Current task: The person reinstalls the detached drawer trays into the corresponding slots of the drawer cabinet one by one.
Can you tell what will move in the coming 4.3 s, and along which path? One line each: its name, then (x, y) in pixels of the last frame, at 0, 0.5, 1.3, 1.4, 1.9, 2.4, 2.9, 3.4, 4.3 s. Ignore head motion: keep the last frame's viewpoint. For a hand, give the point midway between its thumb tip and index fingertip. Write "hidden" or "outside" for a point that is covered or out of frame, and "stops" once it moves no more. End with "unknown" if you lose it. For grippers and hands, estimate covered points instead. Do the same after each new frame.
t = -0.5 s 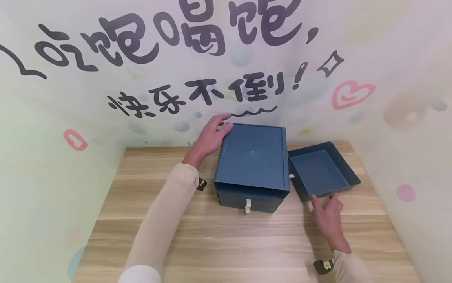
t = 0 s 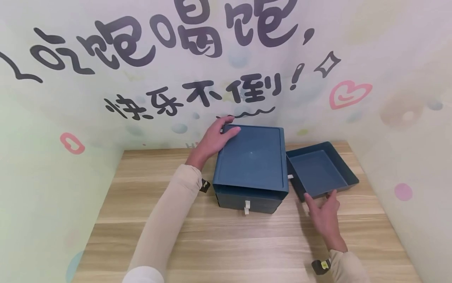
blue drawer cabinet: (251, 166) (251, 165) (249, 163) (249, 163) (246, 162) (244, 162) (243, 162) (242, 163) (239, 164)
blue drawer tray: (321, 171) (321, 170) (320, 168) (321, 168) (320, 166) (316, 165) (311, 164) (310, 162) (314, 163)
left hand: (235, 123) (235, 128) (228, 129) (227, 129) (218, 130) (212, 133) (208, 135) (203, 138) (199, 143)
right hand: (321, 192) (320, 191) (321, 188) (321, 188) (328, 186) (334, 185) (340, 182) (343, 178) (353, 174)

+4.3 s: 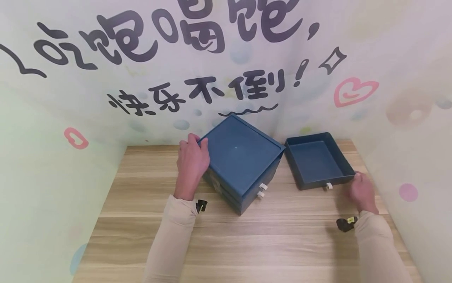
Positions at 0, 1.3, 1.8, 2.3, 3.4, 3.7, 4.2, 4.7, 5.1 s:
left hand: (201, 139) (201, 130) (211, 129) (212, 129) (213, 131) (215, 132) (214, 133) stops
right hand: (356, 173) (338, 183) (328, 184) (325, 186) (326, 186) (328, 187) (330, 188) (334, 187) (337, 185)

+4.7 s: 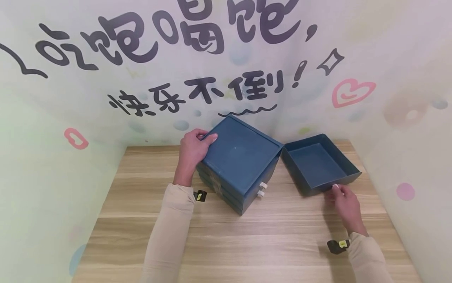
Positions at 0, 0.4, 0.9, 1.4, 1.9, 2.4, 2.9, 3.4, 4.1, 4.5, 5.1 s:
blue drawer tray: (320, 164) (323, 161) (325, 161) (327, 159) (327, 154) (325, 155) (323, 158) (322, 160) (318, 162) (315, 164) (312, 164)
right hand: (332, 186) (336, 185) (344, 183) (351, 178) (358, 172) (359, 168) (358, 170) (359, 170) (354, 170) (351, 171) (346, 172)

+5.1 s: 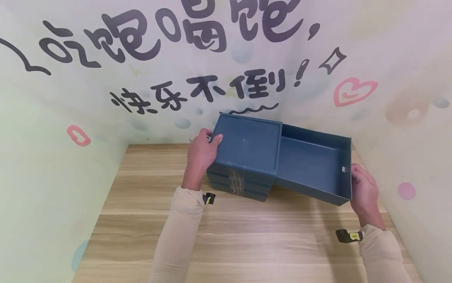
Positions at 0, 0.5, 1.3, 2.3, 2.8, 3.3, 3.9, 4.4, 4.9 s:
blue drawer tray: (313, 163) (310, 162) (306, 161) (303, 160) (300, 160) (299, 159) stops
right hand: (347, 171) (340, 168) (331, 164) (323, 162) (319, 161) (316, 162) (313, 162) stops

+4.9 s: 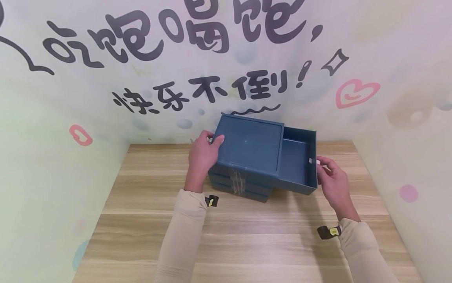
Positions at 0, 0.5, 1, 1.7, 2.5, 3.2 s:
blue drawer tray: (297, 160) (296, 160) (294, 159) (291, 159) (286, 158) hidden
right hand: (312, 161) (310, 160) (305, 160) (301, 160) (292, 158) unknown

